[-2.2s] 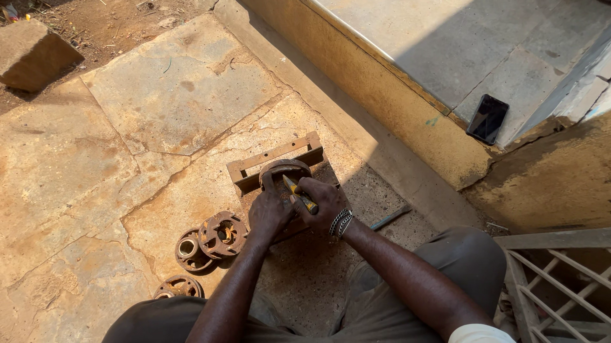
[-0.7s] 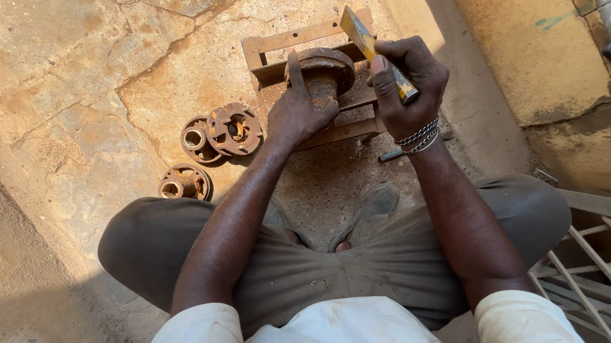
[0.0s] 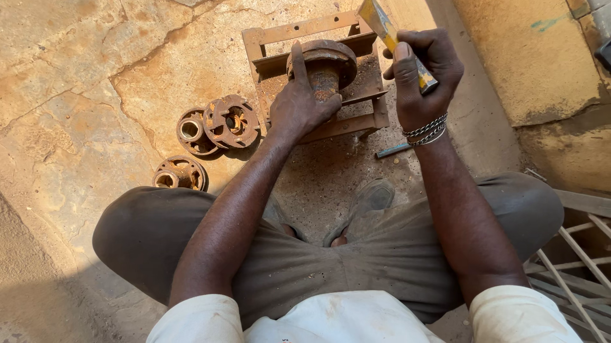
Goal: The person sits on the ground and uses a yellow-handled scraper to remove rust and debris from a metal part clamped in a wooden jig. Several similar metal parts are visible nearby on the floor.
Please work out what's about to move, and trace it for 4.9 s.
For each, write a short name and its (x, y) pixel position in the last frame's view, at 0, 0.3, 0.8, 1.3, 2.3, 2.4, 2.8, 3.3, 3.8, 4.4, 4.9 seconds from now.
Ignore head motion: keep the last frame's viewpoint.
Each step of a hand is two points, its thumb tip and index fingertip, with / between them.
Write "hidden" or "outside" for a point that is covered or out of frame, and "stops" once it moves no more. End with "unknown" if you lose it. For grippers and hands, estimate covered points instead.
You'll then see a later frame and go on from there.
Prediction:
yellow-handled metal scraper: (397, 44) (389, 51) (365, 76) (365, 78) (353, 81) (357, 84) (359, 86) (391, 42) (382, 28) (368, 37) (385, 33)
left hand: (338, 101)/(285, 48) (339, 101)/(288, 45) (343, 102)/(291, 52) (348, 94)/(306, 45) (329, 82)/(323, 41) (328, 84)/(322, 42) (329, 83)/(319, 38) (336, 93)/(291, 44) (337, 92)/(293, 40) stops
right hand: (394, 54)/(392, 52) (385, 64)/(386, 51) (361, 74)/(365, 66) (358, 77)/(364, 64) (350, 76)/(352, 74) (346, 77)/(349, 75) (344, 77)/(346, 74) (390, 33)/(385, 34) (375, 23)/(375, 20) (353, 31)/(369, 36) (369, 23)/(378, 27)

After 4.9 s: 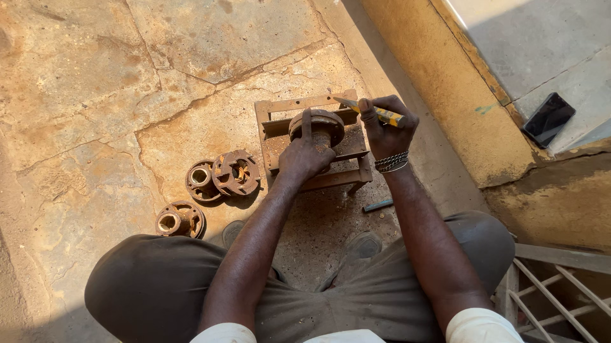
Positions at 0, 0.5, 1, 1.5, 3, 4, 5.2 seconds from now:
yellow-handled metal scraper: (370, 111) (348, 129) (342, 142) stops
left hand: (331, 154)/(295, 111) (332, 149)/(295, 105) (334, 144)/(297, 106) (331, 140)/(298, 104) (332, 143)/(298, 103) (331, 143)/(299, 103) (332, 143)/(303, 124)
right hand: (359, 104)/(365, 107) (340, 121)/(346, 129) (329, 138)/(339, 138) stops

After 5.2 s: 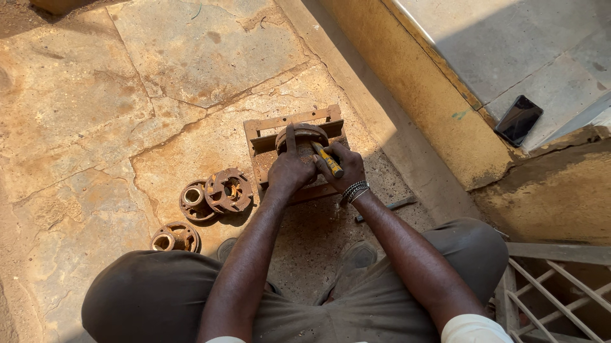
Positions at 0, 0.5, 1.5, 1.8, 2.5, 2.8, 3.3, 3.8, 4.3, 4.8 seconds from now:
yellow-handled metal scraper: (327, 159) (336, 151) (352, 127) (352, 124) (337, 135) (340, 136) (360, 121) (345, 135) (330, 141) (348, 142)
left hand: (318, 159)/(290, 143) (317, 162)/(282, 126) (318, 164)/(284, 127) (317, 165)/(282, 127) (317, 165)/(283, 128) (318, 166)/(283, 128) (317, 169)/(284, 130) (316, 168)/(285, 128) (317, 168)/(283, 130) (322, 169)/(289, 132)
right hand: (317, 157)/(327, 153) (336, 145)/(336, 144) (360, 117)/(353, 128) (361, 116)/(354, 127) (355, 117)/(354, 133) (356, 119)/(355, 134) (371, 116)/(361, 127) (346, 121)/(349, 134) (346, 125)/(347, 136) (371, 122)/(360, 137)

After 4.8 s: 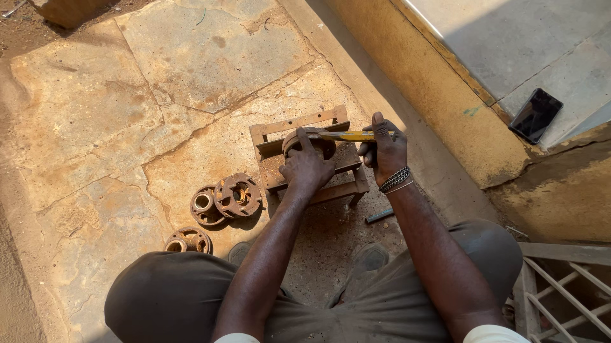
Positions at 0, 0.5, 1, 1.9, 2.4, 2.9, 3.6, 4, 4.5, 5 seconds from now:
yellow-handled metal scraper: (355, 136) (360, 128) (336, 132) (346, 125) (336, 126) (337, 130) (349, 131) (363, 119) (356, 128) (367, 124)
left hand: (330, 164)/(295, 127) (322, 162)/(282, 125) (327, 172)/(295, 124) (327, 167)/(289, 131) (328, 166)/(286, 133) stops
right hand: (379, 114)/(368, 131) (360, 118)/(357, 125) (338, 122)/(344, 124) (333, 126)/(340, 118) (323, 127)/(330, 121) (333, 126)/(338, 123) (338, 125)/(342, 122) (358, 117)/(355, 115) (355, 118)/(357, 120) (356, 122)/(355, 120)

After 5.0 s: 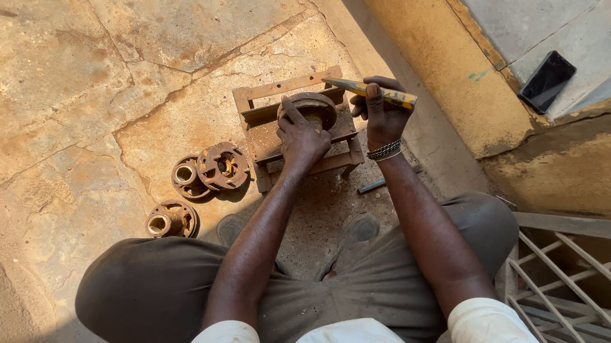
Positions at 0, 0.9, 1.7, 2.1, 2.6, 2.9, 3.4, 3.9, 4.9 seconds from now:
yellow-handled metal scraper: (369, 91) (364, 98) (368, 95) (363, 94) (337, 115) (335, 114) (354, 98) (333, 111) (330, 112)
left hand: (322, 139)/(278, 102) (325, 138)/(280, 101) (313, 140)/(296, 80) (314, 140)/(284, 95) (314, 146)/(287, 122) (314, 149)/(285, 131) (320, 141)/(287, 140) (328, 141)/(288, 136) (296, 143)/(321, 149)
right hand: (358, 90)/(356, 88) (349, 92)/(354, 93) (361, 87)/(360, 88) (354, 89)/(355, 87) (330, 108)/(334, 105) (327, 110)/(332, 108) (337, 100)/(341, 94) (325, 106)/(331, 102) (325, 107)/(330, 108)

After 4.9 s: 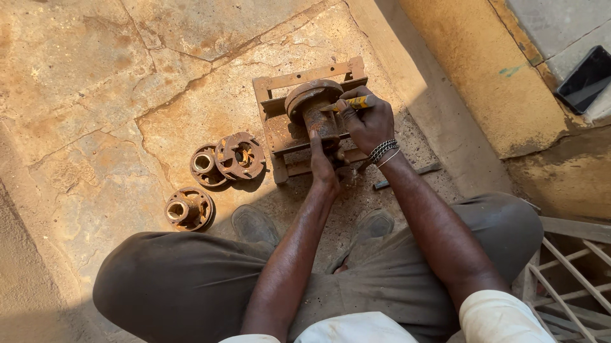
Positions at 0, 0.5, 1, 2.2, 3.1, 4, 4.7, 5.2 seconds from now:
yellow-handled metal scraper: (347, 104) (368, 88) (347, 101) (370, 73) (353, 86) (357, 94) (364, 86) (362, 91)
rusty flanged metal hub with long shaft: (318, 111) (317, 112) (323, 113) (315, 110) (317, 111) (329, 109) (332, 110) (334, 111)
left hand: (311, 134)/(336, 141) (313, 137)/(337, 141) (322, 136)/(335, 147) (312, 136)/(335, 143) (314, 133)/(338, 138) (330, 133)/(338, 153) (337, 133)/(338, 159) (330, 128)/(346, 139)
right hand: (343, 98)/(347, 100) (355, 87)/(357, 83) (340, 93)/(345, 93) (359, 73)/(357, 71) (346, 79)/(346, 80) (346, 87)/(349, 84) (356, 83)/(360, 82) (350, 92)/(377, 65)

